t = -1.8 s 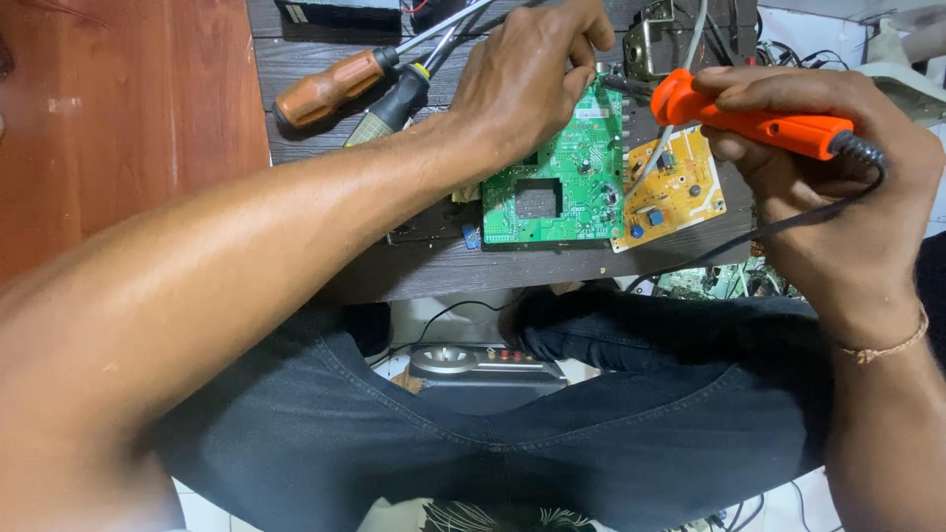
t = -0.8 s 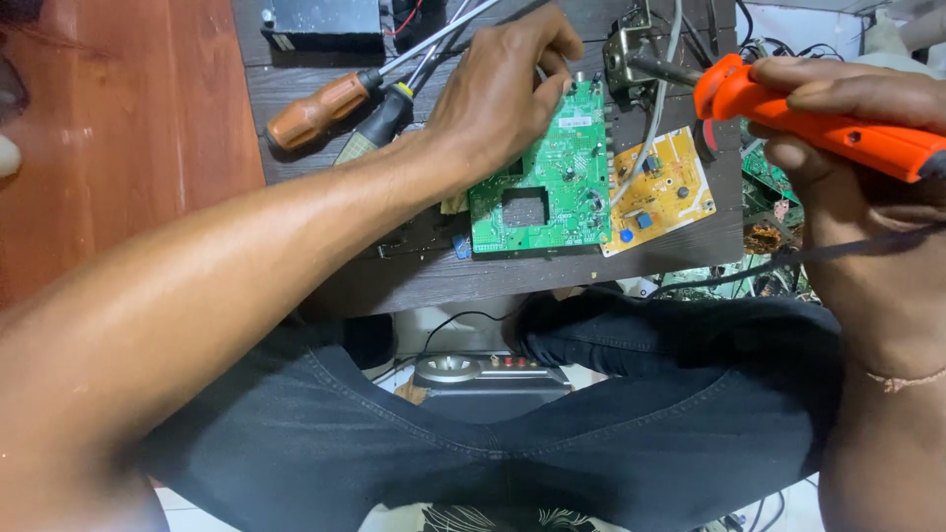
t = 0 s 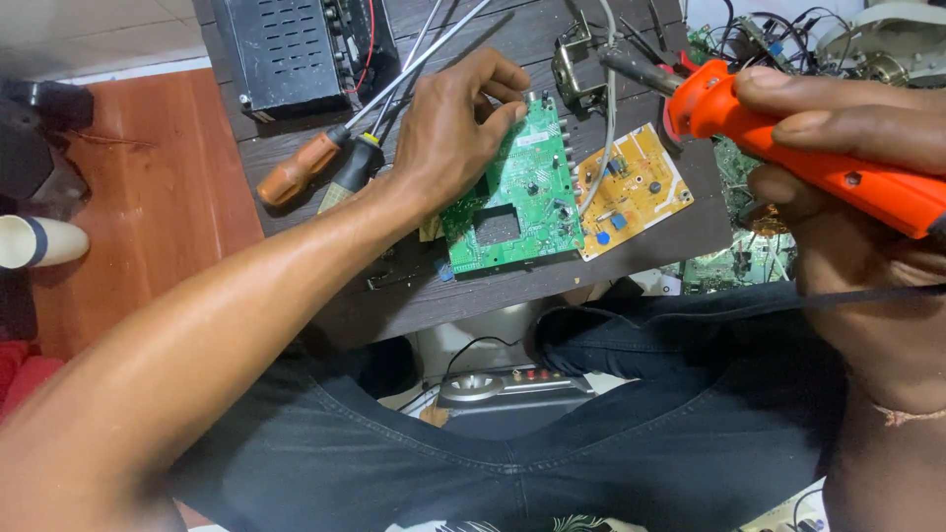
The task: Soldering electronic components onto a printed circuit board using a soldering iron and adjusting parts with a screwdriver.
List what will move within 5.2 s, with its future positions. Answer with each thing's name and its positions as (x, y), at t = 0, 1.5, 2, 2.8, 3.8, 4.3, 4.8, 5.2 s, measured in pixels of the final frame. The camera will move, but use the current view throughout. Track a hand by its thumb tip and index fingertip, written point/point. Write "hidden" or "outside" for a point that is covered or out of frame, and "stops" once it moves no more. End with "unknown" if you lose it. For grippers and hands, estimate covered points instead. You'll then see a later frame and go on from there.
orange soldering iron: (776, 133) (773, 141) (787, 131) (604, 136) hidden hidden (590, 135) (600, 163)
left hand: (521, 107)/(522, 88) (519, 103)/(520, 106) (493, 95)/(507, 73) (361, 244)/(349, 228) (368, 218)/(379, 201) (333, 257)/(336, 243) (322, 256)/(327, 263) (328, 255)/(336, 258)
right hand: (770, 154)/(799, 130) (762, 158)/(793, 134) (784, 162)/(817, 128) (642, 178)/(645, 137) unknown

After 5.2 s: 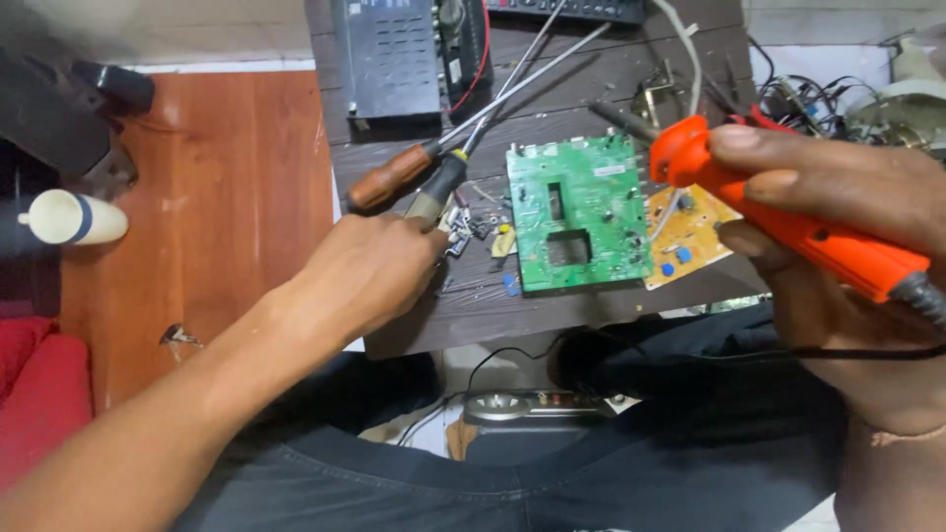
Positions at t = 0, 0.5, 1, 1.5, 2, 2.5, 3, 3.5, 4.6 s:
orange soldering iron: (754, 199) (788, 200) (782, 207) (793, 208) (792, 212) (732, 148) (686, 148) (670, 153) (662, 156)
left hand: (412, 258)/(416, 262) (452, 226)/(478, 205) (511, 239)/(517, 227) (542, 213)/(538, 213) (573, 198)/(570, 191) (546, 141)/(544, 136) (550, 135)/(561, 130) (544, 157)/(552, 150) (540, 144)/(548, 149)
right hand: (739, 210)/(764, 193) (763, 214)/(796, 187) (757, 223)/(788, 202) (772, 216)/(802, 209) (777, 232)/(809, 201) (722, 165)/(739, 125) (675, 165)/(688, 135) (656, 164)/(668, 135) (651, 164)/(661, 139)

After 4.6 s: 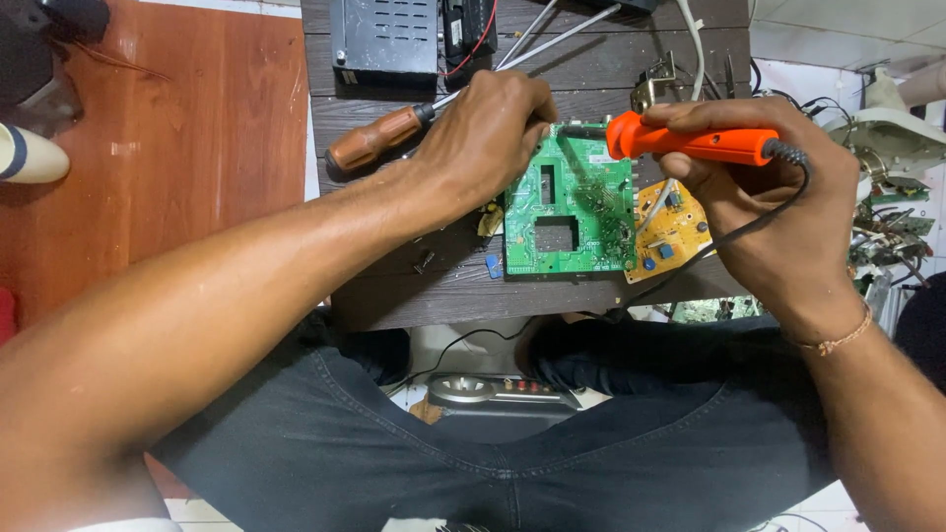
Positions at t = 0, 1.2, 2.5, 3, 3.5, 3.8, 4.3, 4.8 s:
orange soldering iron: (677, 142) (672, 146) (690, 143) (687, 146) (674, 148) (674, 148) (686, 143) (702, 136)
left hand: (542, 122)/(550, 129) (537, 118)/(545, 121) (545, 122)/(548, 126) (532, 113)/(543, 128) (530, 116)/(540, 130) (520, 111)/(539, 131) (528, 112)/(542, 129) (542, 115)/(549, 117)
right hand: (665, 149)/(678, 123) (657, 159)/(672, 132) (674, 152)/(692, 128) (672, 153)/(690, 129) (659, 159)/(672, 134) (656, 160)/(672, 134) (670, 148)/(688, 128) (684, 147)/(709, 117)

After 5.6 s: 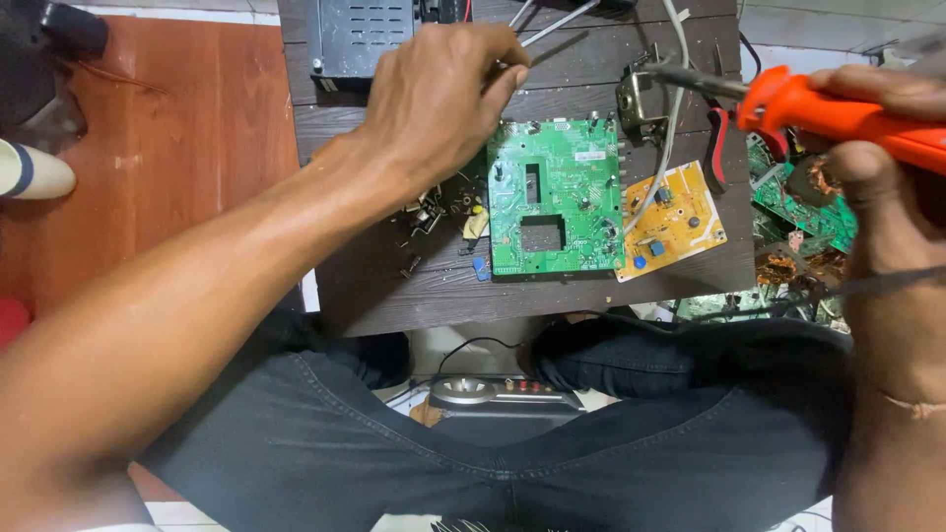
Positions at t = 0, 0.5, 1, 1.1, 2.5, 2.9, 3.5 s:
orange soldering iron: (843, 115) (878, 124) (841, 116) (833, 117) hidden hidden hidden
left hand: (524, 72)/(523, 66) (467, 76)/(457, 76) (391, 195)/(393, 196) (395, 210)/(385, 207) (422, 209)/(419, 199) (421, 204)/(414, 207) (369, 188)/(371, 194)
right hand: (852, 140)/(886, 103) (891, 204)/(871, 232) (790, 147)/(775, 139) (780, 152)/(775, 147) unknown

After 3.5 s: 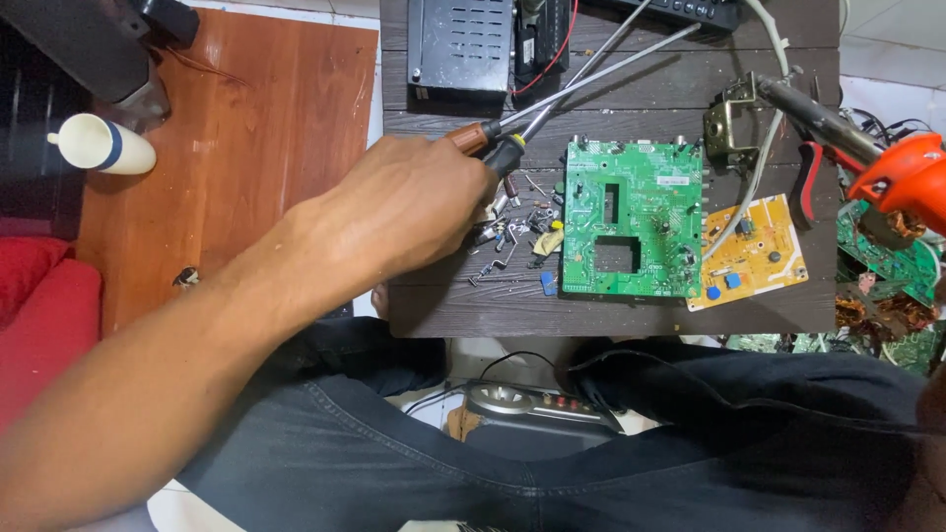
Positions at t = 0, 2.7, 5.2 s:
left hand: (456, 196)/(454, 201) (491, 207)/(492, 214) (545, 193)/(549, 193)

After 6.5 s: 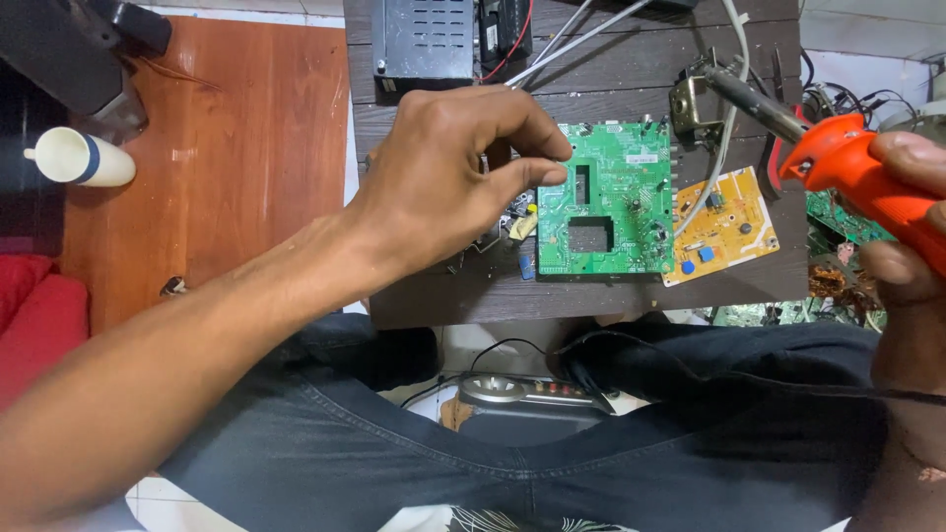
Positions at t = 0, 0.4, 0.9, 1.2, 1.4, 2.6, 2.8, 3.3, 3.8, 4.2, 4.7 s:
orange soldering iron: (875, 177) (864, 179) (858, 183) (854, 185) (851, 185) (846, 188) (846, 190) (840, 193) (837, 202) (824, 226) (807, 226)
left hand: (562, 168)/(556, 160) (554, 167)/(538, 150) (562, 178)/(556, 170) (557, 174)/(565, 156) (559, 172)/(569, 157) (575, 168)/(554, 166) (573, 165)/(568, 164) (546, 153)/(568, 135) (514, 158)/(566, 148) (542, 150)/(553, 135) (540, 140)/(544, 125)
right hand: (886, 221)/(897, 147) (879, 236)/(914, 212) (868, 238)/(901, 210) (861, 240)/(901, 214) (858, 240)/(895, 209) (861, 249)/(892, 218) (852, 251)/(890, 224) (860, 253)/(881, 223) (849, 257)/(878, 221) (843, 270)/(866, 235) (811, 249)/(837, 225)

